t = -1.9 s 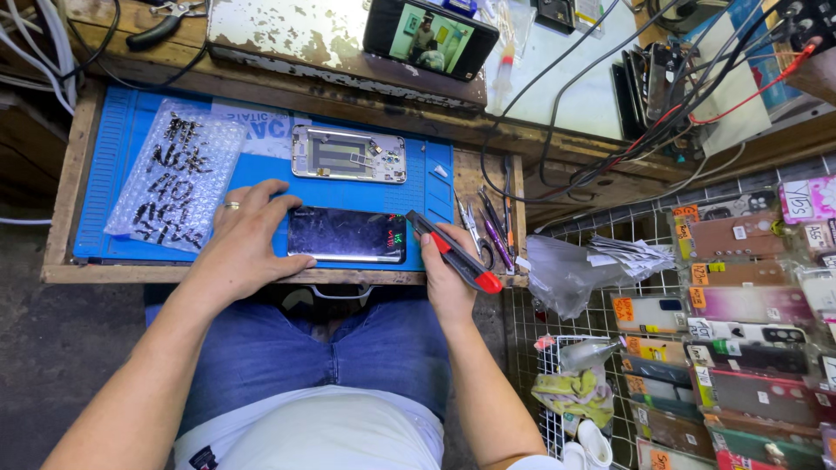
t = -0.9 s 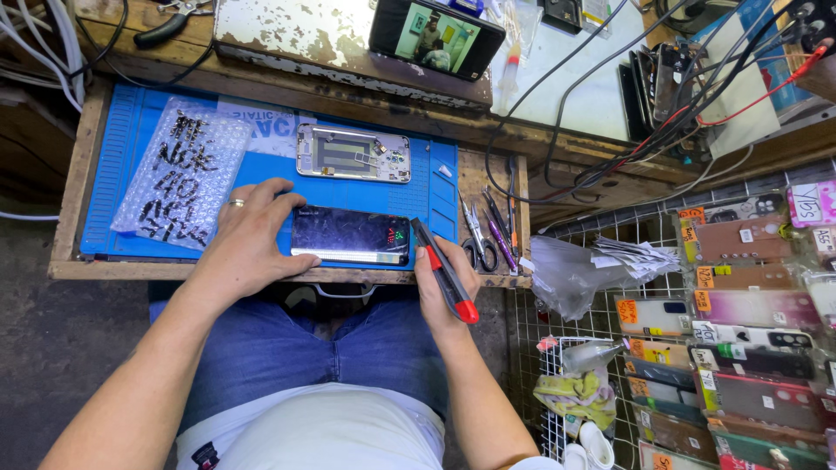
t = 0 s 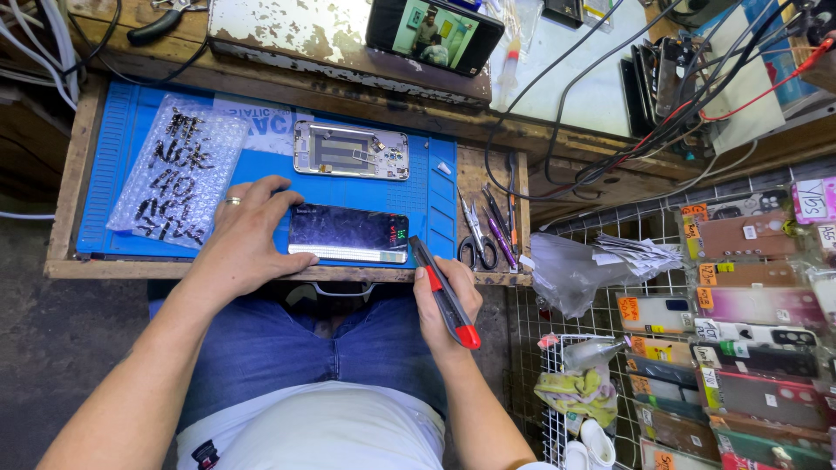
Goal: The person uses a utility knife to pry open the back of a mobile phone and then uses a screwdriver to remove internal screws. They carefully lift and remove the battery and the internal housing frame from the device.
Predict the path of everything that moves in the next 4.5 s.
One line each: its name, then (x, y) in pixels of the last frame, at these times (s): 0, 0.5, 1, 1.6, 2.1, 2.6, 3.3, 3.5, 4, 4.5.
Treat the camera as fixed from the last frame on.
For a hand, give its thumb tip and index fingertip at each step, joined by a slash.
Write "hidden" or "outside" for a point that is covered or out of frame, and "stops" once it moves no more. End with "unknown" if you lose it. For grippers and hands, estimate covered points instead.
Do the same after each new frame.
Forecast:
red and grey utility knife: (445, 294) (443, 309) (459, 302) (465, 291) (467, 292) (454, 331) (458, 317) (458, 317) (450, 323) (423, 325)
black smartphone: (349, 235) (349, 235) (346, 233) (352, 225) (367, 217) (377, 219) (367, 216) (366, 217) (367, 217) (346, 196)
left hand: (310, 262)/(298, 198) (308, 263)/(297, 200) (308, 264)/(295, 203) (345, 260)/(353, 196) (375, 255)/(373, 182) (396, 256)/(370, 180) (379, 253)/(362, 171) (378, 252)/(360, 169) (377, 251)/(361, 171) (361, 227)/(333, 153)
right hand: (420, 269)/(435, 259) (418, 286)/(430, 275) (432, 282)/(437, 273) (435, 271)/(442, 259) (434, 271)/(445, 256) (417, 299)/(442, 278) (415, 290)/(436, 267) (415, 291)/(435, 268) (409, 291)/(431, 271) (393, 304)/(409, 288)

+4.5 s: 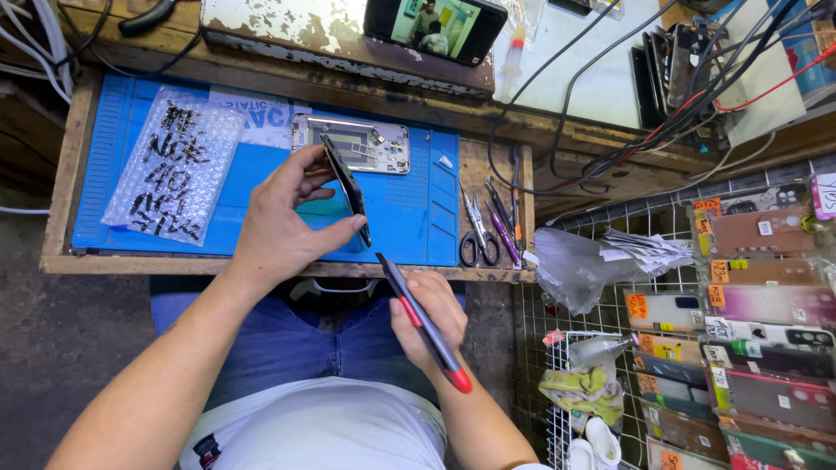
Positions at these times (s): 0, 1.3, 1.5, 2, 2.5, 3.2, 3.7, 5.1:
red and grey utility knife: (423, 321) (420, 289) (420, 290) (423, 323) (453, 298) (444, 223) (444, 224) (452, 234)
black smartphone: (345, 191) (363, 202) (363, 203) (356, 203) (342, 206) (335, 209) (337, 212) (329, 244)
yellow-edged phone battery: hidden hidden hidden hidden (349, 206) (341, 211) hidden (334, 239)
left hand: (361, 222)/(332, 146) (362, 242)/(348, 165) (362, 243)/(347, 163) (358, 244)/(344, 161) (338, 247)/(338, 160) (339, 255)/(328, 167) (349, 254)/(334, 167) (318, 289)/(329, 202)
right hand: (393, 300)/(410, 284) (388, 270)/(402, 254) (388, 271)/(401, 255) (389, 301)/(407, 283) (415, 280)/(425, 263) (444, 242)/(457, 216) (446, 240)/(460, 214) (343, 267)/(343, 257)

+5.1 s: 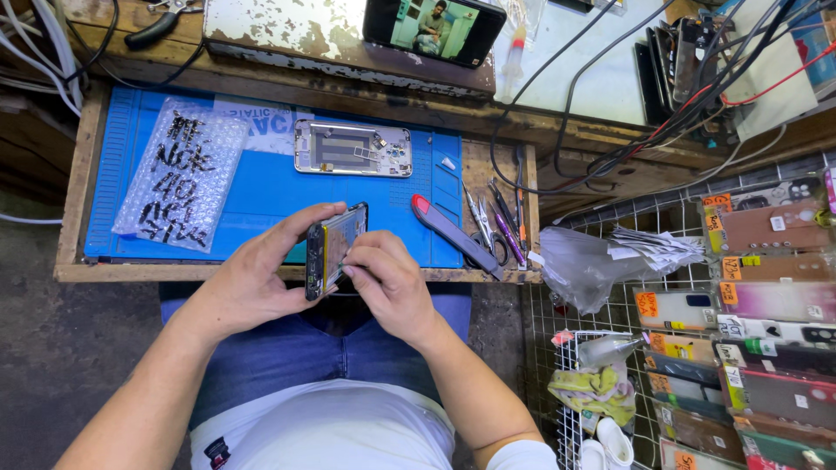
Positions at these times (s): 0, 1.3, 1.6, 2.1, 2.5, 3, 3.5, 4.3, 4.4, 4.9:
black smartphone: (334, 248) (335, 244) (331, 229) (325, 236) (333, 232) (331, 224) (325, 217) (327, 220) (328, 221) (326, 213)
yellow-edged phone battery: (338, 243) (339, 240) (337, 226) (326, 230) (337, 227) (333, 222) (330, 215) (331, 218) (331, 218) (323, 209)
left hand: (324, 292)/(333, 206) (331, 285)/(326, 196) (336, 273)/(313, 200) (328, 267)/(304, 220) (326, 270)/(306, 220) (332, 266)/(314, 207) (340, 257)/(314, 193) (344, 257)/(290, 217) (342, 258)/(289, 216) (332, 245)/(282, 201)
right hand: (348, 270)/(348, 260) (361, 280)/(364, 273) (352, 276)/(354, 270) (349, 271)/(350, 266) (354, 260)/(353, 255) (358, 256)/(360, 254) (360, 238)/(364, 235) (364, 237)/(367, 237) (363, 239)/(367, 237) (347, 248)/(344, 218)

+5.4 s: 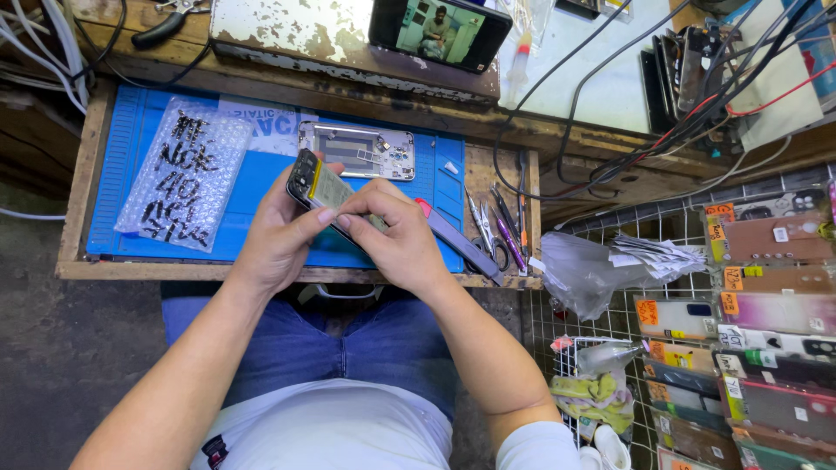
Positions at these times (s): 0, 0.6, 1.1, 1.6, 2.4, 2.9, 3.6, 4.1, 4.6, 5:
black smartphone: (332, 200) (342, 228) (345, 236) (345, 236) (348, 237) stops
yellow-edged phone battery: (332, 192) (336, 200) (347, 227) (348, 231) (352, 233) (354, 234) stops
left hand: (329, 213)/(319, 155) (332, 211)/(336, 171) (339, 211)/(337, 190) (342, 213)/(340, 193) (346, 215)/(344, 193) (347, 217)/(343, 193) stops
right hand: (343, 224)/(344, 219) (345, 219)/(348, 216) (351, 218)/(353, 221) (354, 215)/(353, 219) (359, 216)/(359, 220) (361, 215)/(362, 219) (365, 217)/(366, 221) stops

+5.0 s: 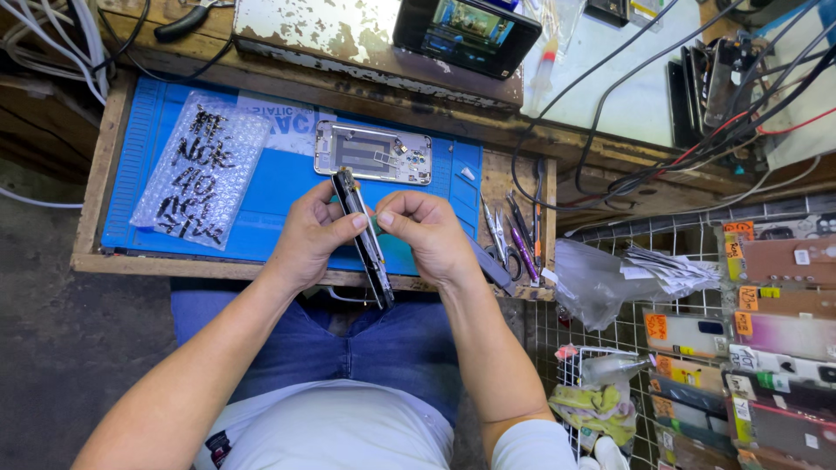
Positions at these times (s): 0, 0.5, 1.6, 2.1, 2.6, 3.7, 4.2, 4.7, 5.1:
yellow-edged phone battery: (371, 234) (374, 227) (397, 209) (394, 213) (424, 204) (464, 176) (461, 171) (462, 175) (465, 178)
left hand: (365, 218)/(363, 191) (363, 214)/(364, 184) (358, 223)/(364, 181) (345, 223)/(365, 184) (330, 222)/(360, 184) (348, 225)/(363, 180) (352, 226)/(363, 179) (355, 227)/(361, 177) (353, 221)/(351, 167)
right hand: (382, 218)/(383, 222) (387, 216)/(387, 218) (411, 205)/(415, 181) (407, 200)/(399, 188) (436, 193)/(430, 182) (477, 186)/(475, 177) (476, 186)/(473, 173) (462, 201)/(454, 187) (404, 258)/(404, 223)

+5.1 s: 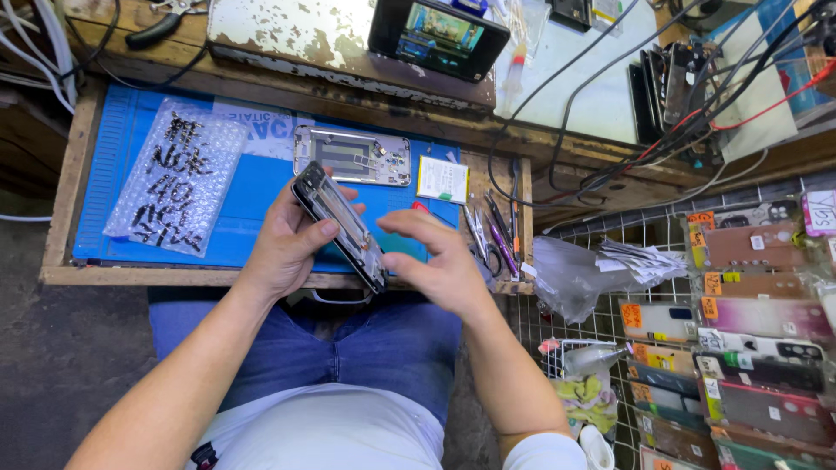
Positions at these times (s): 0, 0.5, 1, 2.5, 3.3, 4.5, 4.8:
black smartphone: (341, 227) (339, 224) (340, 227) (340, 228) (354, 237) (359, 245) (372, 223)
left hand: (334, 225)/(330, 172) (329, 225)/(326, 166) (331, 235)/(326, 168) (328, 253)/(328, 171) (342, 219)/(346, 234) (354, 227)/(358, 242) (344, 225)/(366, 225)
right hand: (386, 260)/(385, 225) (372, 270)/(366, 212) (381, 260)/(378, 223) (369, 223)/(362, 211) (385, 221)/(381, 196) (391, 222)/(389, 210) (413, 220)/(415, 207)

